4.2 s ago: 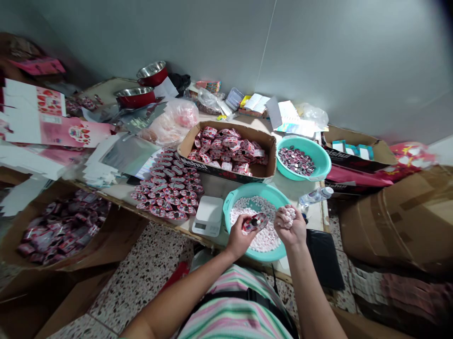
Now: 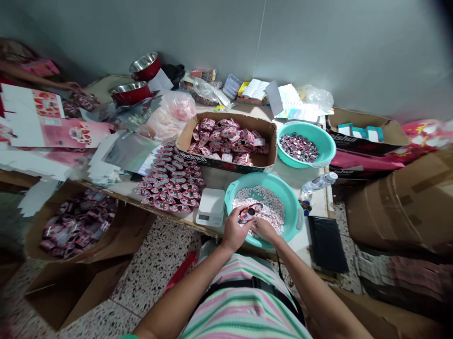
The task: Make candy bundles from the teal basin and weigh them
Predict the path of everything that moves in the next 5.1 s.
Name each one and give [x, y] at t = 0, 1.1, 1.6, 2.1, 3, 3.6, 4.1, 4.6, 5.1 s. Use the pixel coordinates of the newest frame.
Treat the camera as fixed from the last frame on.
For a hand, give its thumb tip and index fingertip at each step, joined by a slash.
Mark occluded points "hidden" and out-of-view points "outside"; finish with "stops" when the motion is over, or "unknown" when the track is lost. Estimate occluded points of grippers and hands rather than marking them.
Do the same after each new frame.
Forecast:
pink candy container: [249, 213] [256, 222] [255, 222] [256, 220] [257, 221] [216, 207] [206, 198] stops
left hand: [254, 220]/[249, 208] [260, 228]/[261, 216] [261, 228]/[261, 216] [262, 227]/[260, 214] [262, 228]/[261, 216] [222, 214]/[215, 204] [208, 204]/[206, 197] [209, 207]/[207, 191] [196, 199]/[195, 191]
right hand: [249, 224]/[255, 226] [275, 196]/[271, 205] [275, 196]/[270, 206] [280, 193]/[275, 203] [280, 195]/[276, 204] [281, 208]/[279, 216] [256, 225]/[258, 227] stops

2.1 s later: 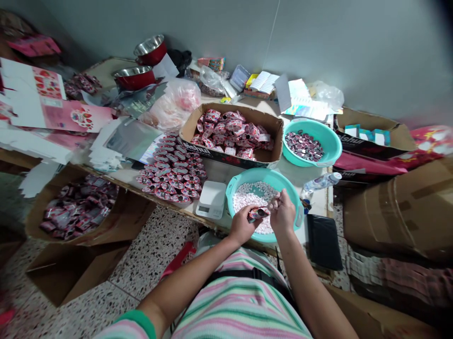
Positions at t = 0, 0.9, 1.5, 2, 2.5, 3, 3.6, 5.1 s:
pink candy container: [258, 214] [258, 215] [218, 199] [207, 190] [208, 188] [208, 188] [208, 189] [216, 178]
left hand: [262, 221]/[261, 209] [262, 223]/[263, 210] [223, 206]/[217, 196] [209, 196]/[208, 189] [210, 199]/[208, 184] [198, 190]/[197, 182] [207, 196]/[205, 185] [219, 183]/[214, 175]
right hand: [284, 189]/[278, 198] [284, 190]/[279, 199] [282, 204]/[280, 212] [256, 220]/[257, 222] [256, 221]/[256, 222] [256, 221]/[257, 224] [255, 220]/[256, 225] [255, 218]/[254, 222]

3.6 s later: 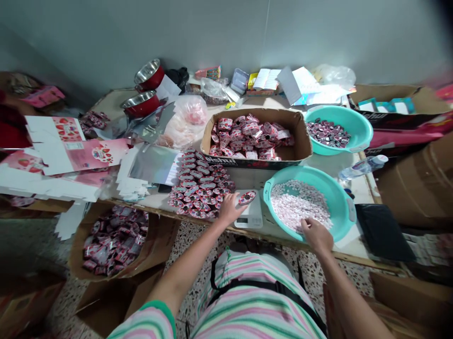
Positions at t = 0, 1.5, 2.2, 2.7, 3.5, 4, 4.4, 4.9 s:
pink candy container: [246, 198] [254, 185] [247, 197] [246, 198] [246, 198] [249, 197] [266, 185] [286, 184]
left hand: [247, 206]/[241, 194] [259, 190]/[250, 182] [247, 204]/[246, 192] [238, 211]/[236, 198] [231, 212]/[230, 202] [249, 204]/[247, 192] [266, 190]/[269, 178] [285, 186]/[292, 177]

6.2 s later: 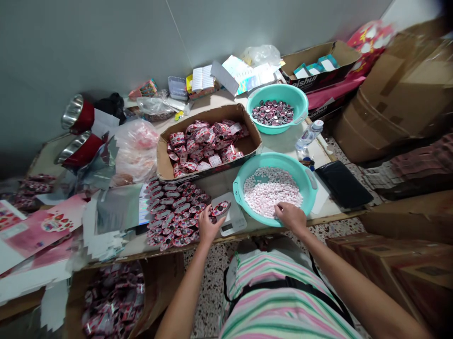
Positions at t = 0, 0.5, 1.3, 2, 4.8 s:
left hand: [222, 217]/[212, 205] [207, 227]/[197, 218] [200, 235]/[195, 229] [198, 237]/[200, 233] [218, 215]/[208, 204]

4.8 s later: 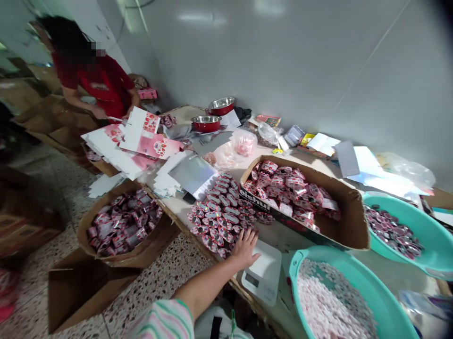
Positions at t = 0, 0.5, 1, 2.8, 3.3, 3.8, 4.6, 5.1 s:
pink candy container: hidden hidden hidden [314, 221] [335, 237] [343, 298] outside outside
left hand: [262, 256]/[260, 236] [256, 249]/[259, 234] [288, 262]/[282, 244] [310, 222]/[306, 213] [340, 243]/[323, 218] [343, 311]/[349, 295] outside outside

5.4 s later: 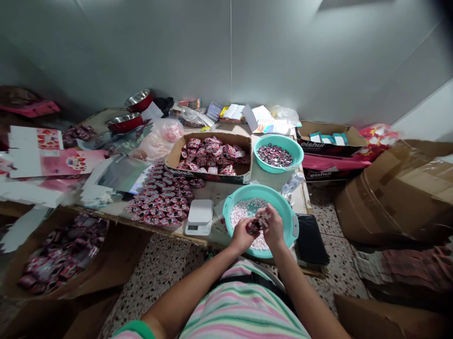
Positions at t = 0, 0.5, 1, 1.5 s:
right hand: [269, 205]/[263, 210] [272, 203]/[263, 213] [276, 203]/[261, 210] [290, 203]/[277, 206]

